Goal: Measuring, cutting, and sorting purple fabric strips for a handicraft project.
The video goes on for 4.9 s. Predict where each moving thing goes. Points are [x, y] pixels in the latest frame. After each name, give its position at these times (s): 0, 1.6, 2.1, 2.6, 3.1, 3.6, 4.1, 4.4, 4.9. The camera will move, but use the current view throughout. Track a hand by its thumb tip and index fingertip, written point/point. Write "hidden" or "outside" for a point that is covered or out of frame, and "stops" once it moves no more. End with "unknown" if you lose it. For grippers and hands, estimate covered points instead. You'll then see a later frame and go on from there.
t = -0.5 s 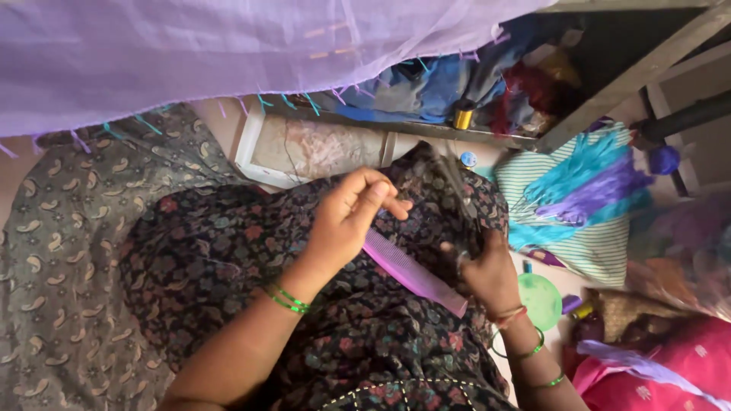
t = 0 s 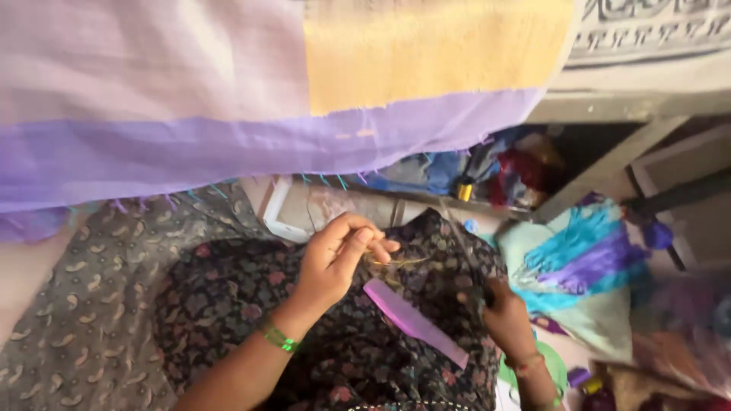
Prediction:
black-handled scissors: [474, 268] [435, 288] stops
bunch of gold threads: [388, 266] [420, 68] outside hidden hidden hidden hidden hidden hidden
left hand: [366, 232]/[376, 238] [355, 22]/outside [320, 38]/outside [165, 155]/[153, 132] [310, 236]/[310, 230] [365, 238]/[364, 231] [359, 241]/[357, 232] [358, 243]/[356, 234] [367, 253]/[367, 247]
right hand: [463, 297]/[480, 291] [678, 43]/[706, 11] unknown

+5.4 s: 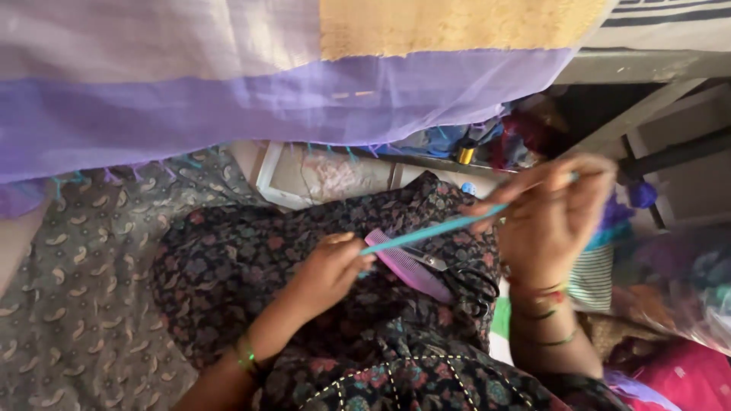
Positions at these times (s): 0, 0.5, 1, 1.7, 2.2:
pink comb: [408, 269] [408, 269] [386, 270] [394, 324] [527, 237]
turquoise thread bundle: [428, 232] [353, 220] [276, 208] [411, 233] [475, 245]
left hand: [367, 260]/[362, 261] [388, 256]/[392, 237] [251, 186]/[257, 162] [414, 151]/[422, 145] [428, 258]/[434, 255]
right hand: [562, 171]/[557, 165] [398, 246]/[391, 233] [413, 293]/[401, 270] [436, 328]/[431, 313] [535, 281]/[537, 275]

